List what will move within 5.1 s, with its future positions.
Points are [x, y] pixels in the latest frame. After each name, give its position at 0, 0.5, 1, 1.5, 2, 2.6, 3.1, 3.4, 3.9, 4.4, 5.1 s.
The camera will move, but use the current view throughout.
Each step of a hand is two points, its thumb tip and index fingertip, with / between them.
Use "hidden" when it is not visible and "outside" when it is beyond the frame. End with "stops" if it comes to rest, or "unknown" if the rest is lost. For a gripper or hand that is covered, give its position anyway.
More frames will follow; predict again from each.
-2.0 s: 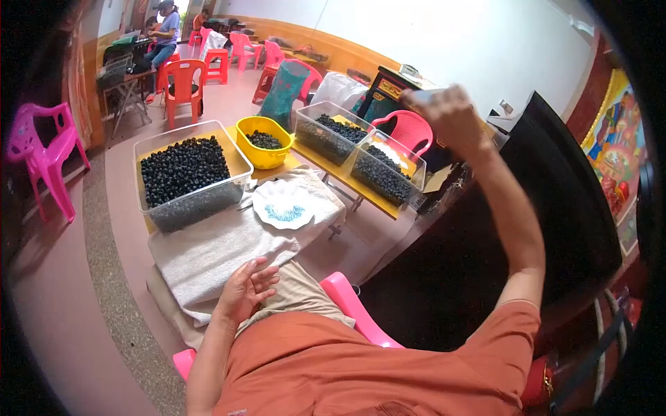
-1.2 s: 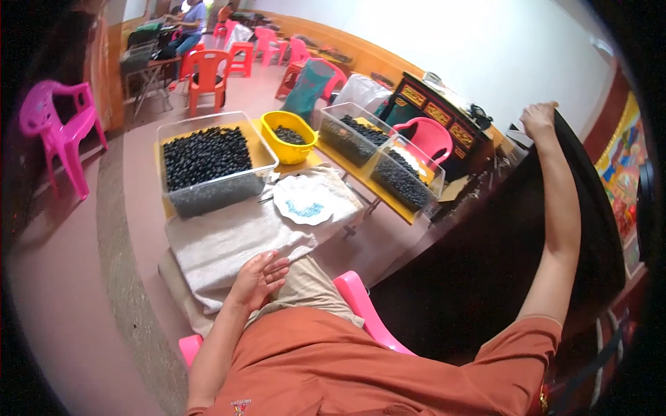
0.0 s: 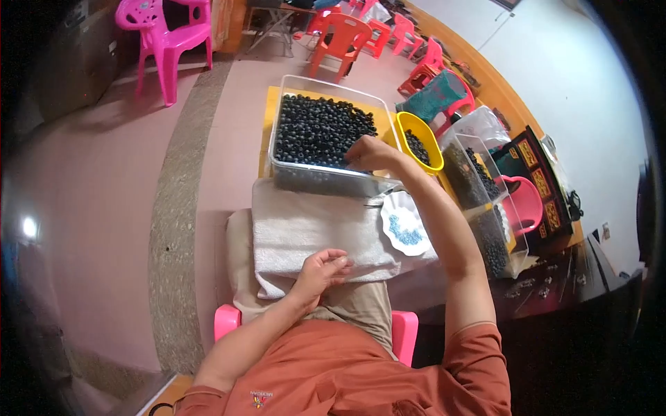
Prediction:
small black plastic cap: hidden hidden [363, 146] [347, 262] [353, 270] stops
left hand: [344, 258]/[346, 255] [341, 259]/[342, 255] [336, 255]/[337, 250] [341, 262]/[343, 253] [351, 271]/[351, 260] stops
right hand: [351, 166]/[346, 158] [348, 165]/[342, 162] [362, 157]/[360, 144] [348, 272]/[350, 260] [353, 281]/[350, 262] [351, 282]/[353, 265] [350, 280]/[353, 262] [370, 268]/[371, 255] [406, 219]/[402, 214] [402, 219]/[397, 215] [406, 221]/[404, 217]

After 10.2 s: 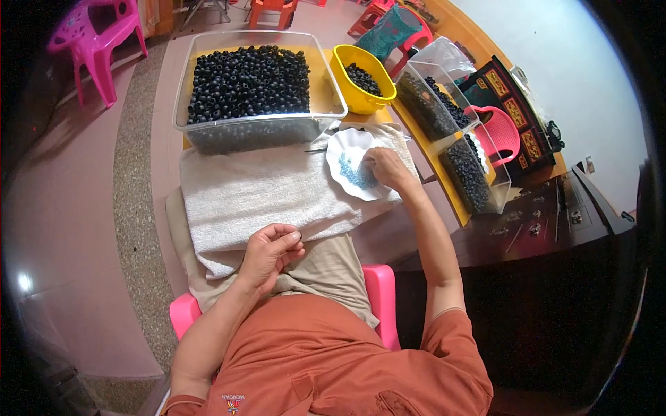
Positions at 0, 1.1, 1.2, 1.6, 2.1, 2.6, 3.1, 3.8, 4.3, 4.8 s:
small black plastic cap: [300, 236] [304, 238] [307, 237] [314, 240] [315, 249] [315, 249] [313, 249] [300, 230] [300, 229] hidden
tiny light-blue plastic piece: hidden [369, 151] [372, 152] [317, 235] [314, 243] [312, 244] hidden hidden hidden hidden
left hand: [296, 234]/[296, 232] [299, 237]/[300, 232] [302, 236]/[303, 231] [307, 241]/[309, 236] [312, 250]/[308, 241] [310, 249]/[305, 243] [310, 252]/[304, 246] [294, 230]/[295, 222] [294, 231]/[298, 224] [296, 235]/[300, 229]
right hand: [372, 161]/[368, 162] [369, 155]/[369, 153] [373, 156]/[370, 153] [322, 232]/[319, 230] [321, 246]/[318, 244] [320, 250]/[320, 247] [318, 257]/[314, 250] [329, 145]/[322, 131] [302, 111]/[292, 114] [291, 118]/[294, 118]

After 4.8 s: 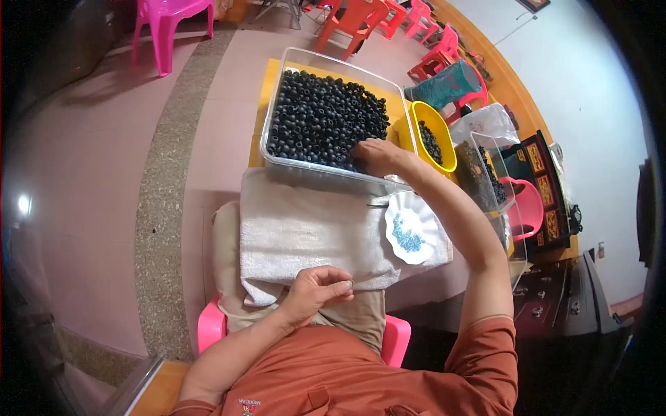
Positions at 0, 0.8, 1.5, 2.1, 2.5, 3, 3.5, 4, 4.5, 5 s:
right hand: [358, 162]/[360, 162] [362, 163]/[358, 163] [362, 163]/[358, 159] [356, 166]/[355, 158] [355, 168]/[354, 159] [358, 160]/[354, 152] [364, 160]/[357, 148] [365, 155]/[358, 154] [362, 157]/[362, 154] [367, 140]/[365, 142]

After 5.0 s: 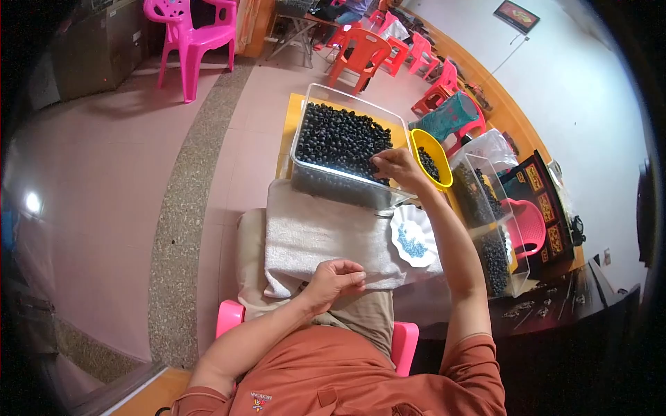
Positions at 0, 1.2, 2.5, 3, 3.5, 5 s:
right hand: [374, 159]/[373, 162] [383, 160]/[379, 163] [389, 165]/[386, 163] [385, 172]/[383, 167] [386, 174]/[385, 169] [371, 272]/[368, 268]

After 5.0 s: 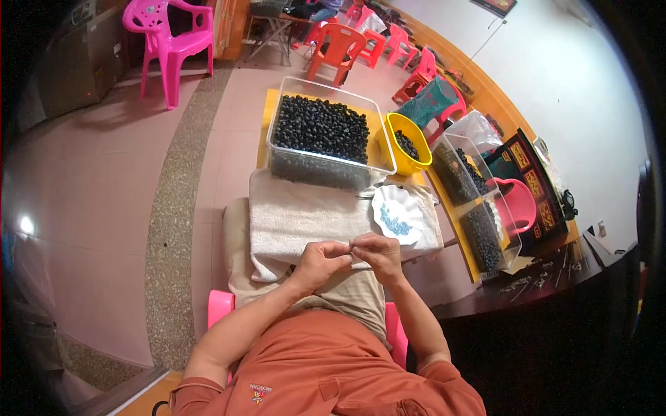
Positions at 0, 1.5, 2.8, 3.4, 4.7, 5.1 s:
small black plastic cap: [351, 253] [353, 261] [354, 264] [354, 268] hidden hidden
left hand: [350, 257]/[353, 251] [349, 262]/[349, 259] [353, 267]/[349, 261] [354, 269]/[348, 262] [345, 264]/[338, 259] [347, 261]/[338, 257]
right hand: [355, 251]/[352, 247] [361, 267]/[357, 263] [360, 265]/[355, 260] [359, 267]/[355, 265] [348, 271]/[350, 257] [347, 269]/[351, 255]

